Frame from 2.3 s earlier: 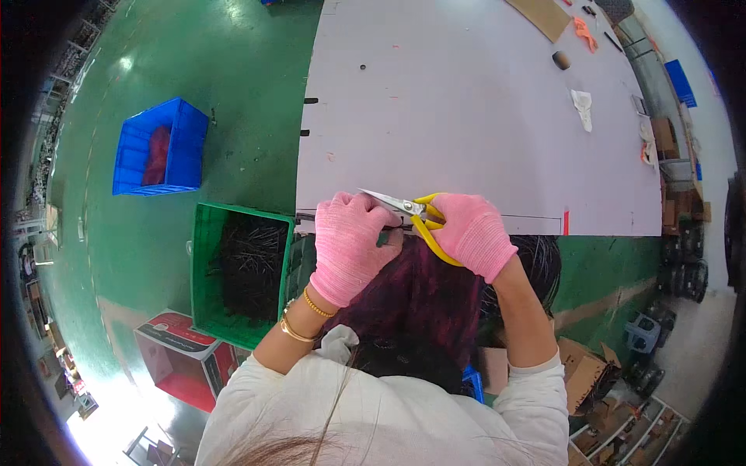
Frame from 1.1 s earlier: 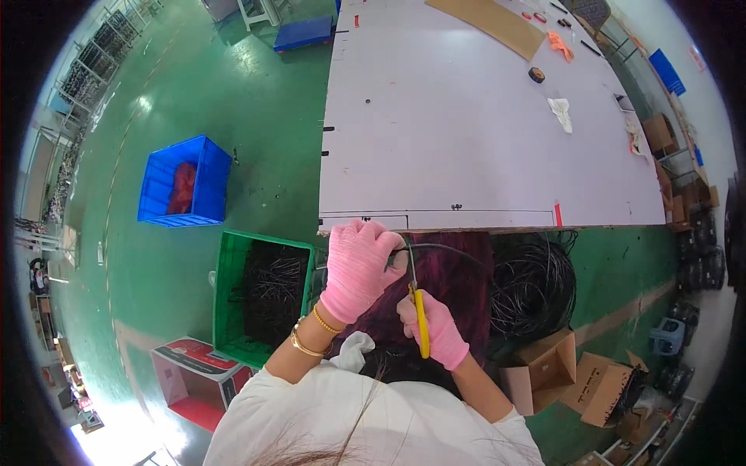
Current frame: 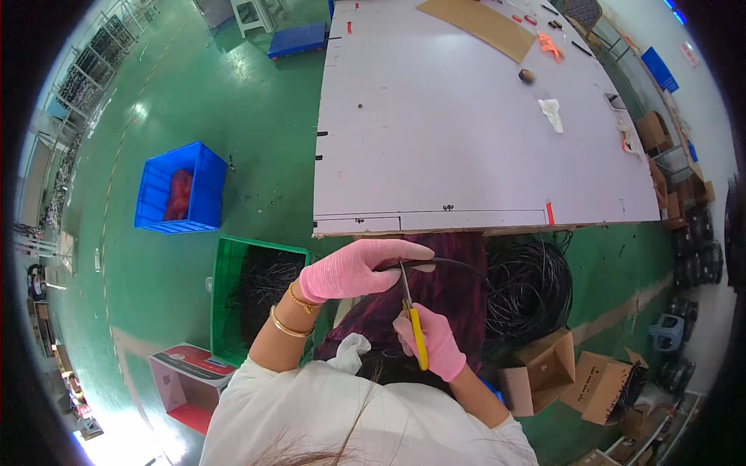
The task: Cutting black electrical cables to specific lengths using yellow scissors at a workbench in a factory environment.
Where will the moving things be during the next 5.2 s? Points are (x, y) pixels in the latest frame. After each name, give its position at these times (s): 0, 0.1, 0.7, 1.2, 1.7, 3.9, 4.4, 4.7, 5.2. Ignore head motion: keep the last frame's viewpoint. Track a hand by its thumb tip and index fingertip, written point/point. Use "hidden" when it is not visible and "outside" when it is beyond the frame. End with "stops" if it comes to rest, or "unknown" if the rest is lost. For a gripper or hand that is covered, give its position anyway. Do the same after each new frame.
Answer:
yellow-handled scissors: (413, 315) (412, 315) (416, 319) (425, 323) hidden (712, 335) (649, 290) (526, 281) (465, 242)
bunch of black cables: (443, 261) (442, 262) (449, 267) (464, 269) hidden (651, 311) (460, 258) (471, 278) (408, 236)
left hand: (391, 277)/(427, 255) (390, 277)/(428, 255) (398, 300)/(435, 262) (409, 302)/(445, 271) (419, 313)/(439, 298) (98, 183)/(107, 184) (256, 206)/(288, 223) (393, 257)/(397, 271) (380, 241)/(391, 244)
right hand: (395, 322)/(400, 328) (396, 324)/(398, 327) (399, 324)/(398, 331) (402, 332)/(412, 335) (461, 287)/(457, 281) unknown

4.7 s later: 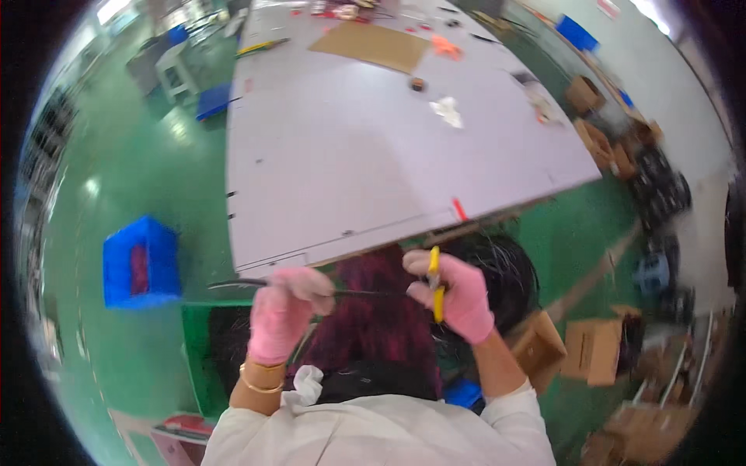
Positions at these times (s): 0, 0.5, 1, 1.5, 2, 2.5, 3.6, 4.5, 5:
yellow-handled scissors: (435, 282) (371, 261) (373, 249) (369, 243) (378, 236) (381, 232) (339, 244) (325, 247) (324, 249)
bunch of black cables: (367, 292) (317, 268) (334, 261) (337, 259) (342, 255) (343, 251) (319, 258) stops
left hand: (277, 288)/(295, 300) (292, 277)/(305, 278) (304, 267)/(304, 255) (308, 273)/(310, 262) (311, 272)/(311, 259) (312, 269)/(309, 256) (304, 268)/(302, 258) stops
right hand: (415, 288)/(417, 265) (360, 272)/(362, 258) (365, 264)/(371, 247) (362, 258)/(372, 241) (369, 254)/(381, 239) (376, 243)/(375, 238) (333, 251)/(345, 241) (327, 251)/(331, 239) (330, 252)/(334, 241)

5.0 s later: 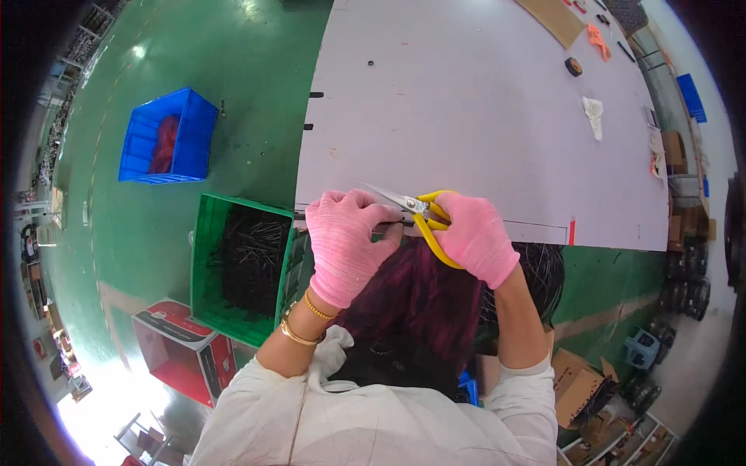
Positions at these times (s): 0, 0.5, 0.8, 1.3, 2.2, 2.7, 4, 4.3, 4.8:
yellow-handled scissors: (417, 211) (453, 291) (412, 299) (411, 300) (415, 306) (467, 316) (413, 232) stops
bunch of black cables: (408, 223) (429, 228) (434, 241) (436, 242) (453, 248) (444, 260) (396, 240) stops
left hand: (390, 226)/(391, 217) (386, 229)/(388, 225) (389, 242)/(390, 235) (390, 245)/(392, 240) (403, 267)/(431, 238) (394, 282)/(421, 264) (369, 248)/(374, 236) (375, 247)/(378, 236) (375, 249)/(378, 237)
right hand: (425, 219)/(432, 205) (430, 296)/(439, 292) (391, 312)/(395, 313) (388, 309)/(392, 314) (394, 315)/(397, 321) (438, 302)/(445, 294) (407, 245)/(418, 231) (404, 243)/(420, 231) (401, 242)/(419, 231)

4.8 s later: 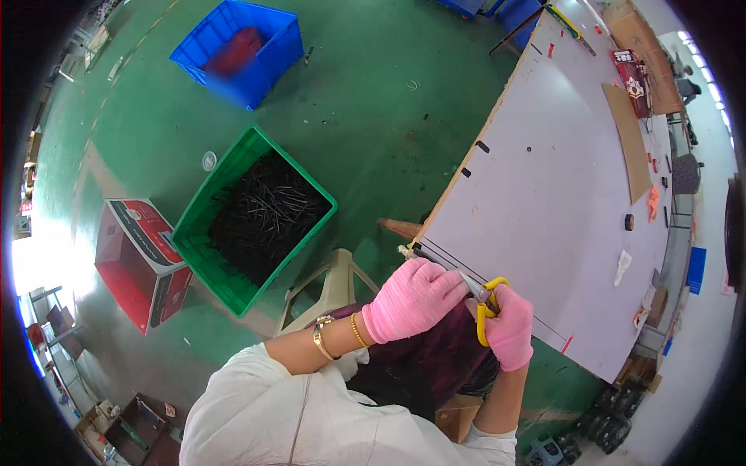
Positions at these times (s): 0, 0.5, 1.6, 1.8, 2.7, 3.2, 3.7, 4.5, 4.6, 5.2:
yellow-handled scissors: (485, 298) (496, 300) (487, 283) (484, 281) (486, 354) (438, 347) (441, 348) (435, 364) (445, 373) (478, 321)
bunch of black cables: (467, 295) (471, 292) (477, 293) (475, 293) (487, 301) (492, 318) (493, 320) (504, 347) (506, 346) (460, 301)
left hand: (446, 298)/(454, 290) (449, 286)/(452, 282) (472, 292)/(475, 288) (467, 293)/(475, 287) (461, 286)/(467, 282) (460, 302)/(468, 299) (463, 304)/(471, 302) (459, 348)/(486, 338) (457, 348)/(486, 338) (343, 272)/(359, 245)
right hand: (470, 303)/(487, 300) (481, 304)/(499, 303) (484, 292)/(498, 293) (482, 292)/(495, 294) (470, 348)/(476, 344) (418, 354)/(418, 352) (427, 349)/(418, 352) (417, 363)/(416, 371) (431, 371)/(434, 372) (469, 328)/(485, 326)

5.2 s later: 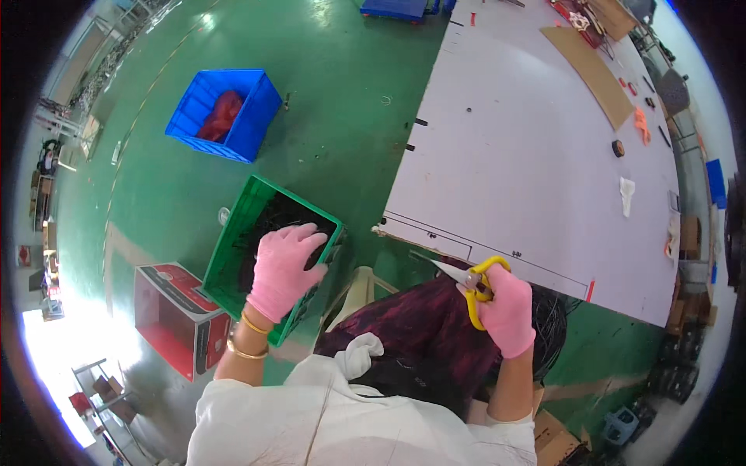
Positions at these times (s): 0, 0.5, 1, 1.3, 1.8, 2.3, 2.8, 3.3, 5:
yellow-handled scissors: (473, 283) (453, 246) (457, 247) (478, 250) (488, 250) (474, 247) (471, 246) (477, 256) (445, 326)
bunch of black cables: (449, 268) (401, 230) (403, 231) (454, 255) (458, 253) (461, 255) (460, 258) (462, 257) (487, 283)
left hand: (330, 262)/(336, 235) (438, 270)/(439, 262) (440, 273)/(444, 263) (432, 264)/(439, 260) (421, 257)/(432, 255) (443, 255)/(454, 244) (453, 261)/(457, 249) (452, 257)/(455, 248) (448, 280)/(455, 274)
right hand: (467, 292)/(481, 285) (450, 256)/(457, 244) (454, 255)/(459, 245) (471, 258)/(483, 252) (484, 258)/(500, 258) (480, 257)/(492, 258) (477, 258)/(489, 257) (481, 265)/(490, 261) (428, 332)/(427, 329)

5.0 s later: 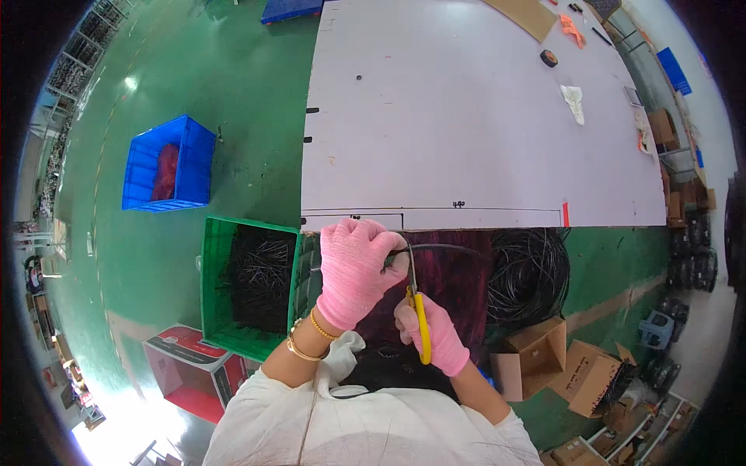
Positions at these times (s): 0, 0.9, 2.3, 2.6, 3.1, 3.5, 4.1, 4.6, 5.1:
yellow-handled scissors: (417, 301) (420, 312) (472, 233) (425, 219) (414, 225) (416, 226) (414, 226) (403, 224) (439, 207)
bunch of black cables: (437, 246) (460, 256) (416, 219) (335, 218) (336, 218) (341, 220) (340, 219) (388, 231) (400, 227)
left hand: (395, 255)/(397, 248) (409, 280)/(436, 259) (285, 267)/(282, 251) (387, 243)/(391, 229) (390, 238)/(386, 222) (396, 240)/(393, 222) (394, 240)/(391, 225) (379, 237)/(382, 223) (369, 230)/(372, 226)
right hand: (401, 312)/(399, 310) (402, 322)/(404, 326) (447, 234)/(463, 228) (410, 229)/(423, 218) (405, 233)/(412, 220) (406, 233)/(413, 222) (406, 234)/(413, 221) (402, 231)/(410, 217) (427, 221)/(443, 206)

